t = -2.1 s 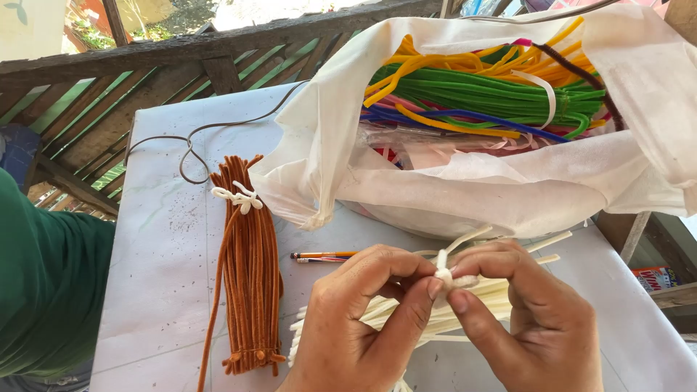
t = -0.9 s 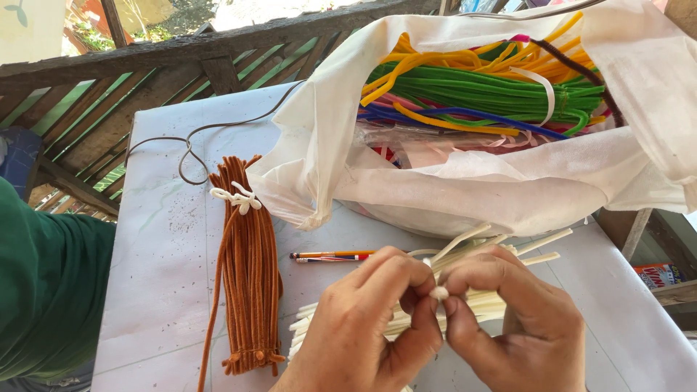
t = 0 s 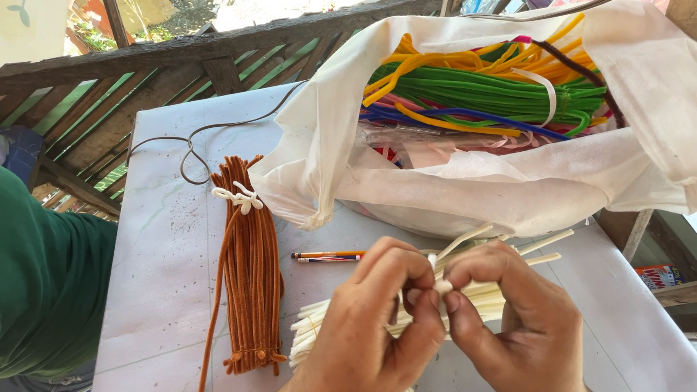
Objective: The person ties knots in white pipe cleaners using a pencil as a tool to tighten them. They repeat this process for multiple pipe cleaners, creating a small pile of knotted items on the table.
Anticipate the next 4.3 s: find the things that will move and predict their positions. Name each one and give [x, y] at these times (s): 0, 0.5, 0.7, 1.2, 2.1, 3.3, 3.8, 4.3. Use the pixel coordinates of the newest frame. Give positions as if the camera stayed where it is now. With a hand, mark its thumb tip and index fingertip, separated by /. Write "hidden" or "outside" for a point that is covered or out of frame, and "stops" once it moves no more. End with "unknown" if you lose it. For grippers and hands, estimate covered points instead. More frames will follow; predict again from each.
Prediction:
white pipe cleaner flower: [441, 286] [440, 284] [437, 282] [444, 289] [444, 278] [449, 287] [444, 301] [439, 290]
left hand: [432, 291]/[425, 294] [437, 292]/[434, 289] [437, 292]/[432, 290] [437, 294]/[440, 294] [441, 297]/[434, 286] [444, 302]/[436, 294] [429, 306]/[428, 307] [429, 283]/[423, 289]
right hand: [452, 288]/[449, 288] [459, 286]/[451, 286] [454, 285]/[448, 282] [448, 288]/[448, 293] [459, 281]/[451, 282] [462, 290]/[455, 288] [456, 294]/[454, 307] [455, 284]/[451, 289]

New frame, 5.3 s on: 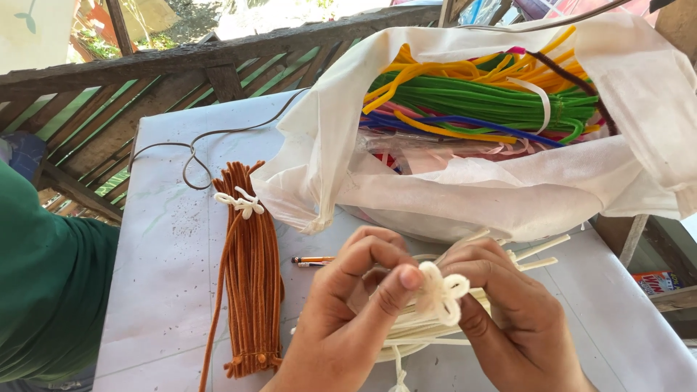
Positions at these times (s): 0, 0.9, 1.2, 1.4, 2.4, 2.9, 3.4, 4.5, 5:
white pipe cleaner flower: [440, 292] [403, 373] [433, 314] [432, 334] [426, 266] [420, 277] [445, 279] [457, 314] [392, 291]
left hand: [413, 272]/[413, 288] [492, 364]/outside [438, 385]/[426, 214] [491, 371]/[496, 261] [423, 273]/[414, 268] [418, 287]/[421, 289] [417, 271]/[436, 268] [308, 328]/[340, 321] [237, 326]/[229, 351]
right hand: [456, 301]/[434, 287] [429, 320]/[382, 328] [452, 325]/[422, 303] [452, 343]/[420, 324] [464, 270]/[453, 251] [437, 291]/[434, 285] [455, 286]/[445, 271] [445, 310]/[423, 296] [415, 286]/[397, 279]

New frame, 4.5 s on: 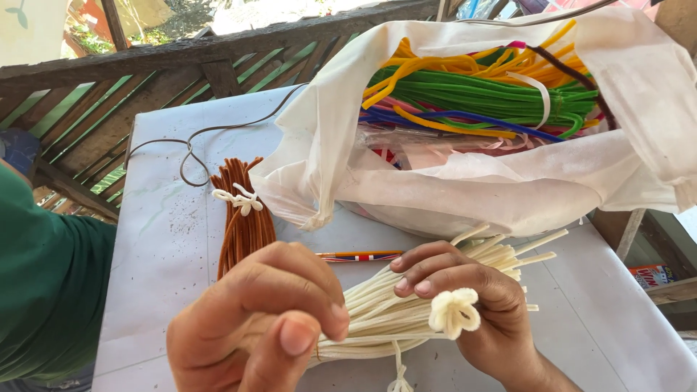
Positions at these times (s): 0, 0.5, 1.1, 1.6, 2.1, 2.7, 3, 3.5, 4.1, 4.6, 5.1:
white pipe cleaner flower: [454, 311] [390, 288] hidden hidden hidden hidden hidden hidden hidden hidden hidden
white pipe cleaner: hidden hidden hidden hidden [516, 271] [417, 255] [419, 248] [456, 237] [402, 276] [398, 275] [394, 284]
pair of pencils, orange and flag-patterned: [354, 257] [354, 257] [354, 257] [354, 257] [354, 257] [354, 257] [354, 257] [357, 258] [377, 288] [385, 286] [401, 283]
left hand: [305, 329]/[337, 321] [234, 325]/[227, 350] outside [383, 313]/[385, 318] [387, 286]/[386, 289] [370, 249]/[376, 252] [385, 241]/[387, 247] [310, 266]/[321, 265] [390, 296]/[370, 301] [411, 316]/[402, 293] [388, 308]/[399, 300]
right hand: [442, 308]/[421, 294] [413, 283]/[395, 277] [420, 378]/[399, 363] [429, 346]/[421, 330] [544, 281]/[542, 276] [452, 269]/[436, 233] [399, 251]/[392, 223] [444, 241]/[436, 234] [414, 284]/[405, 270] [408, 275]/[404, 273] [406, 282]/[403, 280]

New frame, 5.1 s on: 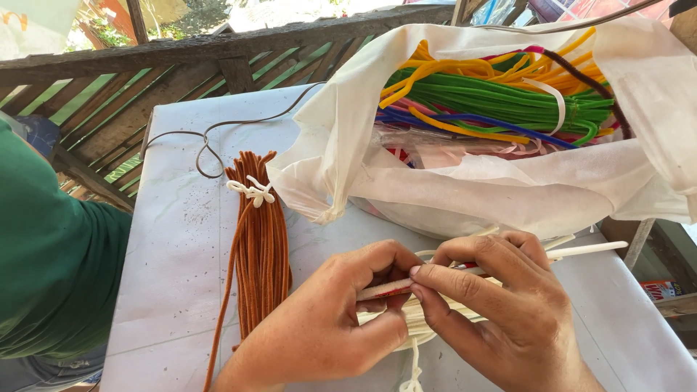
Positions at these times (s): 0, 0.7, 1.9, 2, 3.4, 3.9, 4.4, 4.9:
white pipe cleaner: [412, 282] [434, 275] [439, 290] [386, 252] [442, 295] [412, 279] [408, 270] [463, 373]
pair of pencils, orange and flag-patterned: [419, 281] [426, 283] [540, 360] [457, 247] [458, 287] [442, 261] [451, 258] [495, 390]
left hand: [405, 305]/[416, 298] [411, 266]/[407, 297] [440, 340]/[434, 341] [385, 277]/[380, 279] [417, 287]/[408, 291] [394, 278]/[389, 275] [391, 278]/[390, 277] [437, 367]/[430, 361]
right hand: [423, 281]/[420, 279] [456, 285]/[441, 268] [442, 263]/[427, 251] [401, 299]/[414, 310] [550, 316]/[511, 297] [459, 343]/[455, 333] [421, 312]/[414, 296] [473, 312]/[448, 305]

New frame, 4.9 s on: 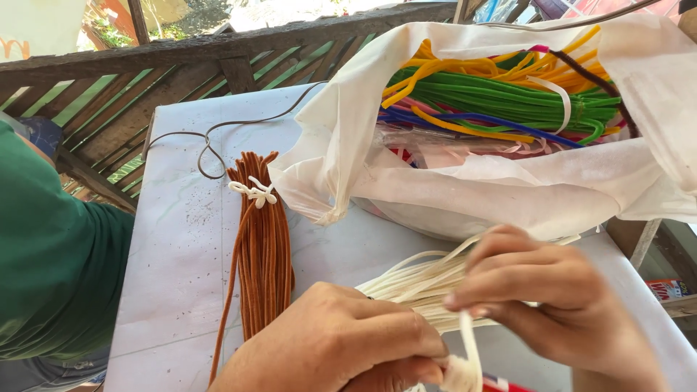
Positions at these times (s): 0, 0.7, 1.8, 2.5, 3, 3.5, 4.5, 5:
white pipe cleaner: [464, 368] [430, 326] [419, 282] [450, 324] [447, 281] [446, 274] [438, 270] [448, 255]
pair of pencils, orange and flag-patterned: [495, 384] [459, 335] [451, 276] [493, 324] [486, 269] [482, 264] [481, 265] [490, 260]
left hand: [437, 361]/[430, 356] [408, 322]/[387, 326] [397, 290]/[384, 295] [419, 329]/[412, 322] [421, 302]/[421, 282] [414, 287]/[442, 274] [405, 282]/[404, 275] [426, 300]/[428, 275]
right hand: [474, 308]/[449, 300] [465, 325]/[449, 310] [462, 300]/[474, 307] [466, 298]/[448, 304] [457, 287]/[438, 269] [452, 285]/[432, 266] [450, 290]/[420, 268] [458, 272]/[454, 252]

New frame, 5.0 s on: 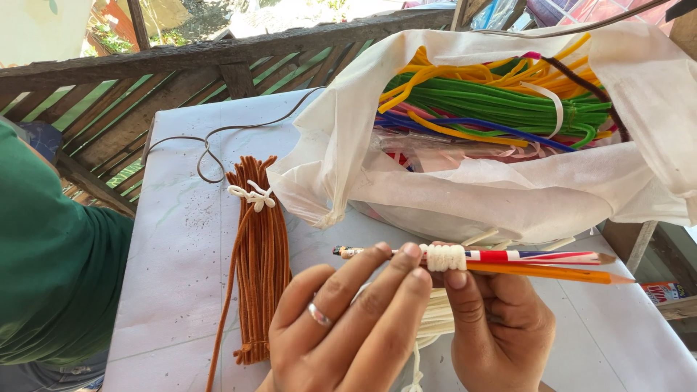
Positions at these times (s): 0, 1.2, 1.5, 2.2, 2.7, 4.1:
white pipe cleaner: [444, 258] [427, 301] [448, 322] [418, 278] [421, 269] [410, 240]
pair of pencils, orange and flag-patterned: [485, 262] [468, 302] [481, 323] [439, 255] [443, 241] [425, 219]
left hand: [422, 302]/[423, 278] [429, 308]/[422, 288] [455, 325]/[447, 309] [415, 268]/[414, 267] [417, 262]/[410, 247] [403, 243]/[407, 243]
right hand: [455, 275]/[450, 256] [444, 303]/[419, 290] [458, 322]/[430, 310] [441, 317]/[433, 302] [421, 293]/[426, 256] [412, 261]/[426, 249]

